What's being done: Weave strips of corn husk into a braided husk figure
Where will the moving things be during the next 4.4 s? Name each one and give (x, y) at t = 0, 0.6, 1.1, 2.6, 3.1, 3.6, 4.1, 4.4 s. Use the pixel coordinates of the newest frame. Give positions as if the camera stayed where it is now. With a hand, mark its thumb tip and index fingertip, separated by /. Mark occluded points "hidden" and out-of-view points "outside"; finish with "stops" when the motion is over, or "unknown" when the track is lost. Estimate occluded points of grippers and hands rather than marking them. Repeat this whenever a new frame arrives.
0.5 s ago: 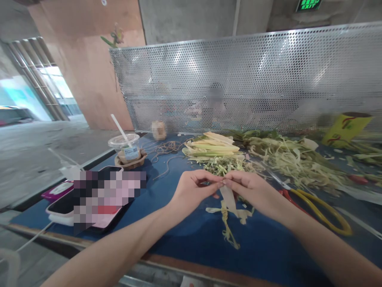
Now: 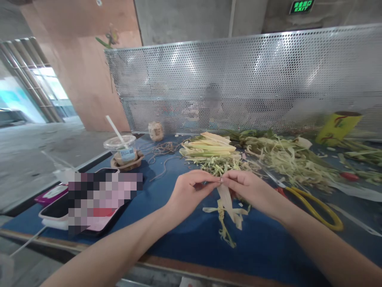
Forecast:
pale corn husk strip: (226, 198) (221, 194) (220, 193) (223, 187) (222, 188) (221, 183) (220, 185) (219, 187)
left hand: (218, 184)/(222, 183) (221, 182)/(220, 179) (220, 179)/(220, 177) (218, 178)/(218, 180) (220, 182)/(217, 182) (221, 182)/(216, 177) stops
right hand: (219, 179)/(222, 190) (220, 180)/(223, 189) (219, 181)/(223, 190) (221, 185)/(229, 186) (223, 184)/(222, 184) (222, 179)/(222, 180) (223, 181)/(223, 184) (221, 179)/(221, 183)

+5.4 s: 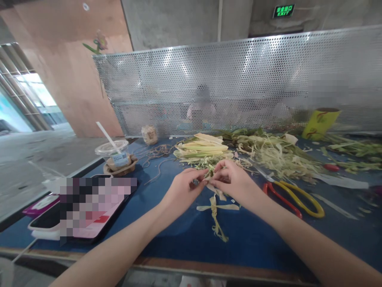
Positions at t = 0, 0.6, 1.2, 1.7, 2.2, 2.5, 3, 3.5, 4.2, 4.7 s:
pale corn husk strip: (211, 185) (209, 174) (224, 160) (266, 162) (281, 167) (285, 171) (254, 170) (218, 167) (207, 174) (218, 180)
scissors with red and yellow handles: (277, 186) (275, 186) (318, 189) (320, 218) (336, 219) (330, 219) (322, 219) (296, 205) (290, 198) (290, 198)
left hand: (206, 180)/(212, 174) (205, 176)/(207, 175) (224, 168)/(220, 169) (270, 169)/(257, 167) (284, 171)/(263, 159) (289, 173)/(268, 162) (263, 171)/(259, 170) (218, 170)/(223, 169) (210, 182)/(208, 159) (215, 209)/(214, 174)
right hand: (209, 181)/(215, 174) (288, 200)/(288, 198) (302, 198)/(306, 191) (305, 229)/(317, 234) (313, 225)/(334, 237) unknown

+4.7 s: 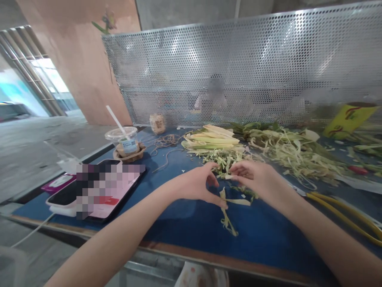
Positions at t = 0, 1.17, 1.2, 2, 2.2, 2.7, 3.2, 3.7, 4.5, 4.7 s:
pale corn husk strip: (230, 173) (229, 170) (228, 169) (232, 169) (233, 169) (235, 169) (223, 161) (225, 161) hidden hidden
braided corn husk figure: (224, 207) (231, 172) (231, 172) (237, 178) (238, 179) (239, 179) (233, 177) (231, 176) (231, 173) (228, 175)
left hand: (226, 202)/(225, 167) (233, 177)/(230, 165) (233, 176)/(231, 164) (231, 181)/(240, 171) (232, 180)/(242, 170) (233, 175)/(236, 170) (229, 163)/(225, 164) (228, 164)/(225, 162) (226, 165)/(225, 166) (227, 167)/(227, 168)
right hand: (232, 178)/(230, 176) (238, 170)/(236, 168) (238, 171)/(235, 167) (234, 174)/(237, 164) (233, 172)/(237, 164) (234, 167)/(235, 163) (230, 166)/(230, 163) (230, 165)/(229, 166) (226, 168)/(227, 169) (226, 171)/(228, 170)

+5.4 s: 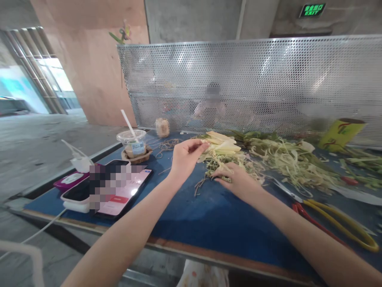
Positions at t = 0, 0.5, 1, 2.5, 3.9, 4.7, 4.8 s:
braided corn husk figure: (215, 149) (210, 149) (215, 155) (221, 170) (228, 168) stops
short piece of twine: (200, 184) (199, 183) (217, 166) hidden hidden hidden hidden
left hand: (209, 145)/(208, 145) (207, 145)/(206, 147) (211, 150)/(210, 151) (219, 163)/(221, 164) (224, 160)/(225, 159) stops
right hand: (217, 177)/(213, 175) (209, 175)/(207, 177) (219, 165)/(216, 165) (225, 168)/(221, 174) (232, 160)/(233, 158) (233, 157)/(234, 158) (234, 157)/(235, 158)

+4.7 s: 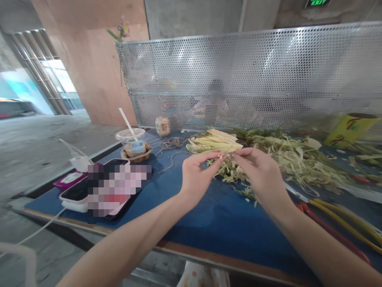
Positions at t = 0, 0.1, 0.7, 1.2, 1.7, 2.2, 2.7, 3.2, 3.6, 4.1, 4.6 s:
braided corn husk figure: (230, 166) (231, 167) (235, 168) (232, 167) (238, 171) (236, 173) (239, 183) (243, 181) stops
left hand: (223, 159)/(226, 156) (224, 160)/(228, 157) (225, 161)/(230, 160) (225, 160)/(227, 157) (228, 162)/(231, 162) (230, 163)/(230, 162) (232, 169)/(231, 169) (234, 169)/(230, 169) stops
right hand: (234, 155)/(235, 155) (234, 154)/(235, 156) (239, 154)/(240, 155) (239, 155)/(240, 156) (239, 157)/(233, 157) (233, 164)/(231, 162) (235, 169)/(239, 172) (235, 165)/(237, 168) (237, 165)/(235, 165) (239, 166)/(235, 166) (241, 166)/(239, 167)

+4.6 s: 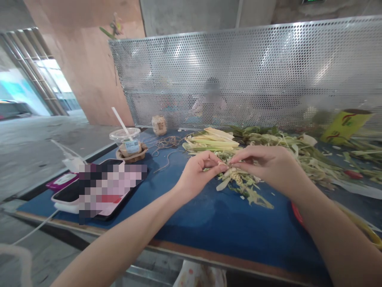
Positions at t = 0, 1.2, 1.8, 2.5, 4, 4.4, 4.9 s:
braided corn husk figure: (238, 179) (241, 189) (242, 193) (237, 190) (244, 190) (250, 193) (237, 187)
left hand: (228, 167)/(221, 168) (227, 174)/(232, 177) (227, 179)/(233, 180) (226, 179)/(231, 176) (224, 177)/(233, 177) (226, 176)/(228, 187) (220, 173)/(228, 176)
right hand: (234, 164)/(232, 165) (235, 169)/(233, 164) (235, 171)/(236, 166) (233, 167)/(228, 161) (231, 165)/(231, 154) (233, 166)/(243, 154) (230, 166)/(240, 182)

